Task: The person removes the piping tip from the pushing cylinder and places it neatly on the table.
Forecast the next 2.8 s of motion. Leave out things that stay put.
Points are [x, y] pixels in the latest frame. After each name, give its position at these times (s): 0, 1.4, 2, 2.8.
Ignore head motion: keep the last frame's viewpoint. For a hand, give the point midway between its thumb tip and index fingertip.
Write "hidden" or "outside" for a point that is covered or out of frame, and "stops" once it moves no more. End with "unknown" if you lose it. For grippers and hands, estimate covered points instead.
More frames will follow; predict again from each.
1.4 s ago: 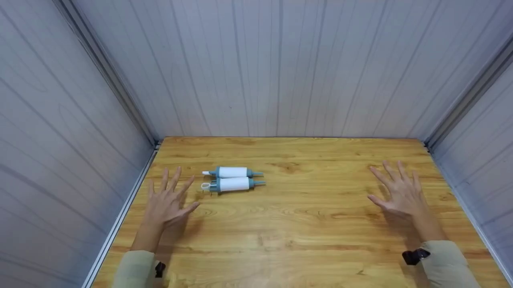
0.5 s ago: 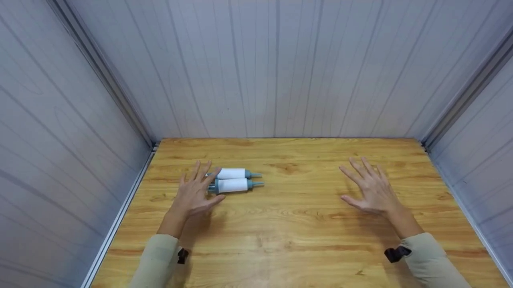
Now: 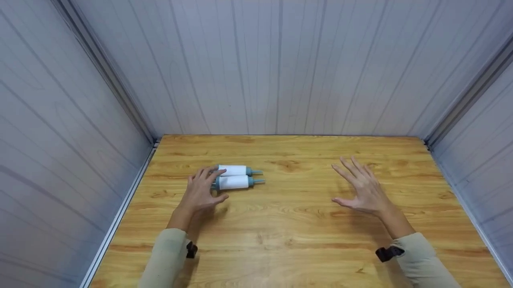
teal piping tip: [254, 182] [253, 192] [254, 193] [261, 190]

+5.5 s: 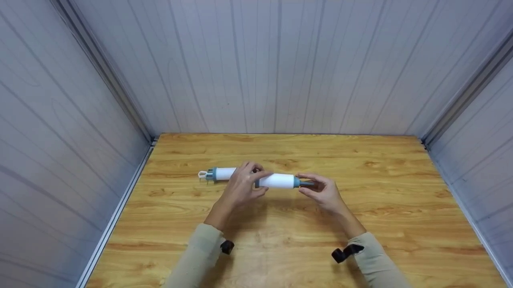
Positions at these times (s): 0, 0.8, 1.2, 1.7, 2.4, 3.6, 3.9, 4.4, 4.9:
white pushing cylinder with teal plunger end: [275, 181] [279, 184] [280, 184] [282, 186] stops
teal piping tip: [301, 183] [306, 186] [308, 187] stops
left hand: [269, 179] [272, 183] [274, 183] [275, 184] [276, 187] stops

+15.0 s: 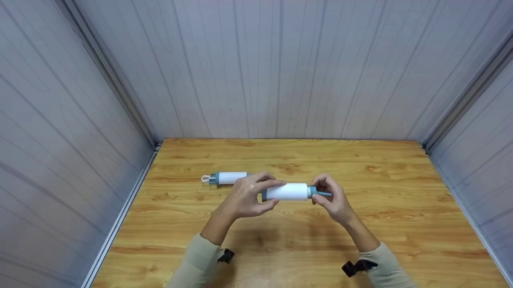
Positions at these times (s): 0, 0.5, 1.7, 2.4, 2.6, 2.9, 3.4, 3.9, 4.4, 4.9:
white pushing cylinder with teal plunger end: [285, 191] [285, 191] [281, 189] [275, 181] [272, 180] [266, 181] [259, 184] [255, 190] [253, 193] [253, 195]
left hand: [280, 190] [280, 190] [275, 188] [269, 180] [266, 180] [260, 181] [253, 185] [250, 190] [248, 193] [248, 195]

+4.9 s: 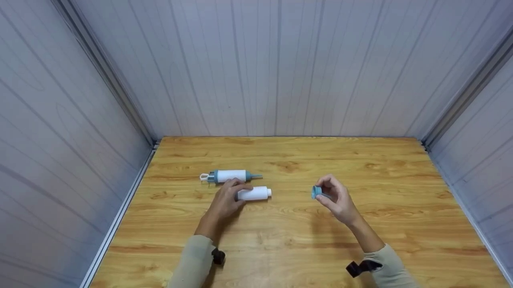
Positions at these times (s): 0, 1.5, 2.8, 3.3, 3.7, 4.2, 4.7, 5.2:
teal piping tip: [319, 192] [320, 191] [314, 190] [309, 187] [305, 186] [300, 185] [296, 186] [295, 187]
left hand: [246, 193] [246, 193] [261, 180] [268, 177] [276, 178] [281, 180] [286, 183] [287, 184]
right hand: [314, 190] [315, 189] [309, 189] [305, 186] [300, 185] [295, 185] [292, 185] [289, 186]

